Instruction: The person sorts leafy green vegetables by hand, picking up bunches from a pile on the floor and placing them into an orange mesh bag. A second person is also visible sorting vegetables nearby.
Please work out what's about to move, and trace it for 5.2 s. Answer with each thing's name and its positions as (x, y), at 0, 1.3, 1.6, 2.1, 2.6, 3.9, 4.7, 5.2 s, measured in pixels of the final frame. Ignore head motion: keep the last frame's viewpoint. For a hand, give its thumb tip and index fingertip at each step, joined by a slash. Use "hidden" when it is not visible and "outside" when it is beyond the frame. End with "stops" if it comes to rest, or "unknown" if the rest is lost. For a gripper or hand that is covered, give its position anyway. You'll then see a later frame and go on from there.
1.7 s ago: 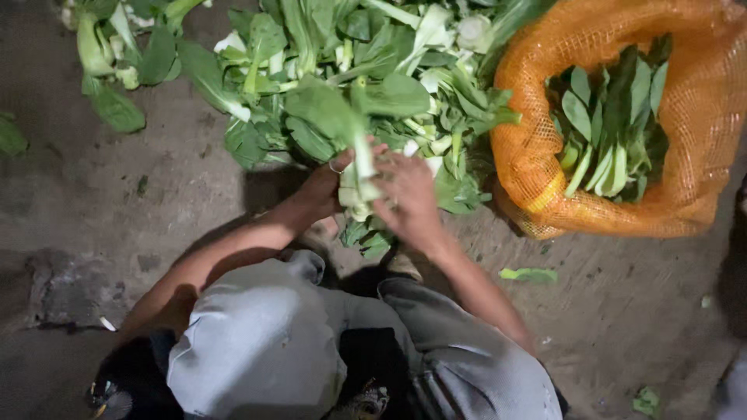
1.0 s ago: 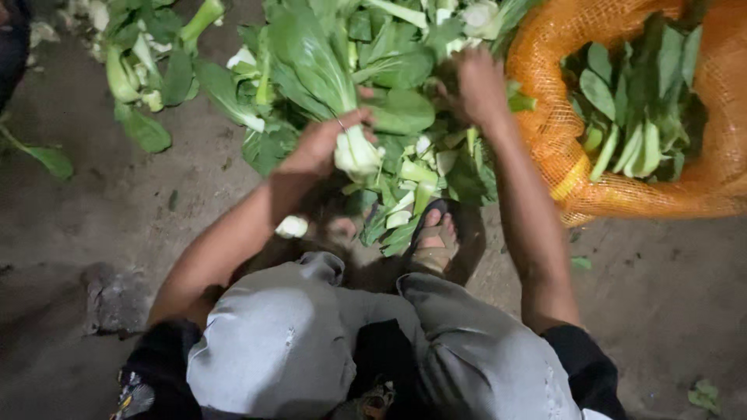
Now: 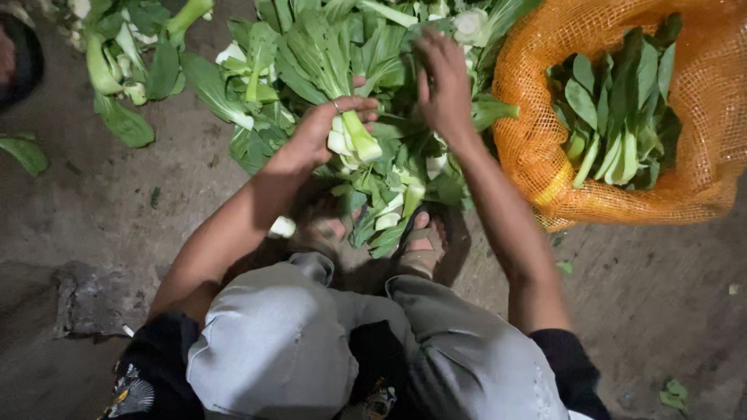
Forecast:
bunch of bok choy leaves: (333, 87) (301, 131) (267, 106) (301, 102) (300, 111) (311, 125) (333, 136) (242, 101)
broad bok choy leaves: hidden hidden (404, 92) (429, 162) (381, 189) hidden hidden hidden
left hand: (356, 99)/(365, 82) (331, 147)/(338, 146) (299, 122)/(302, 100) (325, 118)/(331, 99) (321, 130)/(332, 114) (333, 144)/(348, 129) (343, 152)/(366, 147) (265, 109)/(282, 90)
right hand: (415, 63)/(412, 37) (362, 186)/(360, 166) (379, 163)/(379, 100) (452, 122)/(449, 109) (401, 144)/(413, 121) (419, 166)/(420, 154) (423, 173)/(434, 151) (392, 175)/(407, 159)

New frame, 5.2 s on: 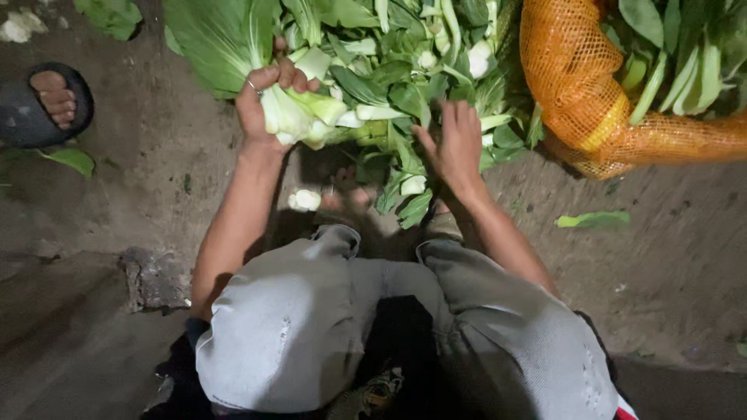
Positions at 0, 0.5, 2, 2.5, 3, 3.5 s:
bunch of bok choy leaves: (251, 70) (351, 85) hidden (672, 23) (698, 11) (698, 11)
left hand: (275, 75)/(290, 50) (367, 98)/(384, 106) (404, 130)/(416, 125) (402, 125)/(416, 123) (393, 31)/outside outside
right hand: (418, 129)/(433, 109) (473, 115)/(487, 77) outside (650, 53)/outside (424, 101)/(425, 61) (400, 105)/(400, 9)

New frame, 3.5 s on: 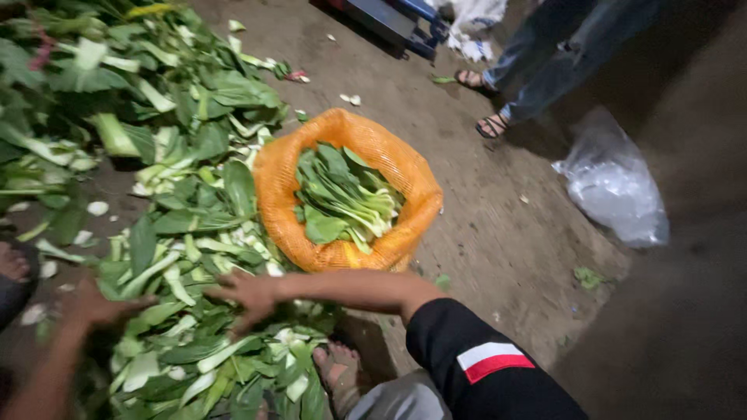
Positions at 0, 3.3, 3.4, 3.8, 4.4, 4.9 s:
left hand: (166, 298)/(124, 260) (207, 370)/(212, 344) (202, 364)/(205, 336) (191, 362)/(194, 328) (100, 341)/(100, 314) (213, 313)/(216, 301)

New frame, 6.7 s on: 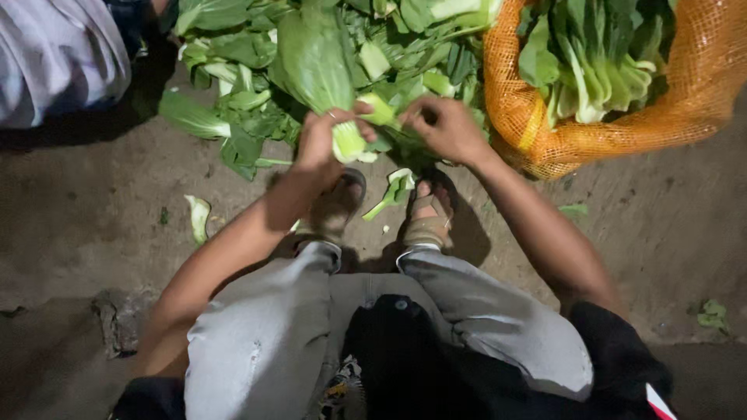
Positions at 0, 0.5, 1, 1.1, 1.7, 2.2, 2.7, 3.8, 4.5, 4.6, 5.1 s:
bunch of bok choy leaves: (324, 84) (309, 102) (331, 102) (331, 96) (323, 96) (332, 73) (376, 28) outside outside outside outside
bok choy leaf with pale stalk: hidden hidden hidden hidden hidden hidden hidden hidden hidden (565, 25) outside
left hand: (350, 113)/(364, 103) (340, 112)/(352, 107) (337, 106)/(370, 106) (349, 117)/(374, 115) (361, 125)/(366, 115) (331, 86)/(367, 108) (371, 54)/(399, 72) outside/(420, 11) outside/(443, 16) (429, 16)/(443, 23) (383, 41)/(392, 51)
right hand: (398, 129)/(402, 126) (410, 103)/(415, 90) (382, 134)/(374, 117) (386, 142)/(390, 109) (375, 175)/(375, 164) (470, 33)/(466, 5) (409, 101)/(392, 72) outside (515, 35)/(514, 32) (463, 36)/(475, 36) (489, 24)/(484, 43)

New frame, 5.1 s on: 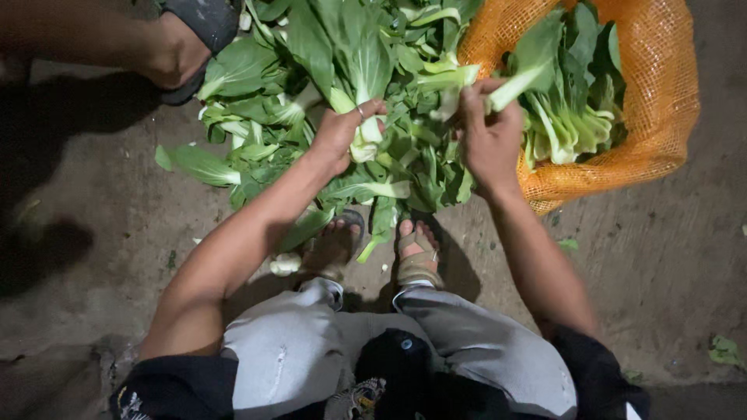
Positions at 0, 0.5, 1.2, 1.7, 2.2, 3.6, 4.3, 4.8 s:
bunch of bok choy leaves: (350, 70) (341, 87) (310, 85) (314, 92) (338, 105) (199, 99) (242, 89) (294, 109)
bok choy leaf with pale stalk: (528, 68) (349, 83) hidden hidden hidden hidden hidden hidden
bok choy leaf with wide stalk: (444, 79) (444, 79) (441, 82) (487, 60) (341, 99) hidden hidden hidden
large bok choy leaf: hidden hidden hidden hidden hidden hidden (382, 90) (493, 116)
left hand: (375, 103)/(384, 111) (348, 110)/(367, 114) (324, 106)/(349, 96) (320, 100)/(344, 104) (364, 132)/(370, 128) (199, 93)/(222, 82) (260, 104)/(280, 88) (312, 129)/(332, 120)
right hand: (464, 88)/(461, 102) (375, 182)/(379, 140) (467, 94)/(475, 64) (487, 73)/(501, 56) (366, 151)/(375, 151) unknown

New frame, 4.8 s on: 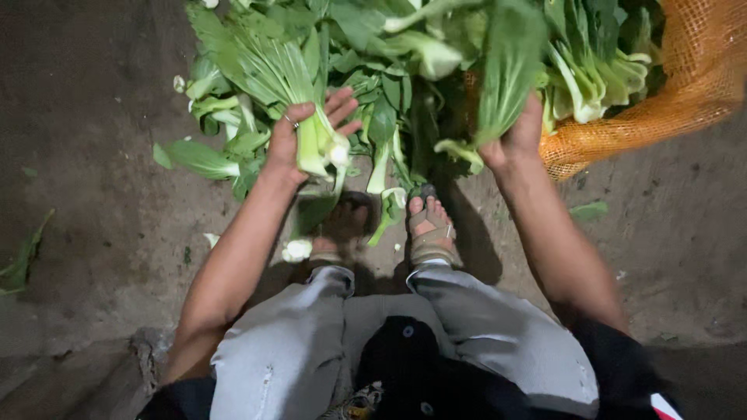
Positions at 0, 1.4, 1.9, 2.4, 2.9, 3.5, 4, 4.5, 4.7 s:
bunch of bok choy leaves: (286, 87) (299, 97) (318, 76) (297, 87) (307, 94) (307, 103) (304, 87) (310, 81) (317, 88)
bok choy leaf with wide stalk: hidden (427, 47) (334, 88) hidden hidden hidden hidden hidden hidden
small bok choy stalk: hidden hidden hidden hidden hidden hidden hidden (425, 47) (398, 88)
left hand: (308, 107)/(329, 94) (331, 114)/(349, 107) (329, 112)/(372, 88) (315, 109)/(337, 110) (328, 105)/(351, 112) (341, 133)/(347, 126) (335, 107)/(349, 108) (342, 102)/(356, 106) (344, 105)/(358, 105)
right hand: (494, 77)/(478, 74) (460, 73)/(450, 75) (378, 133)/(369, 100) (406, 64)/(425, 16) (482, 50)/(489, 22) (382, 132)/(387, 128) (448, 62)/(458, 50) (430, 85)/(421, 84) (410, 118)/(393, 116)

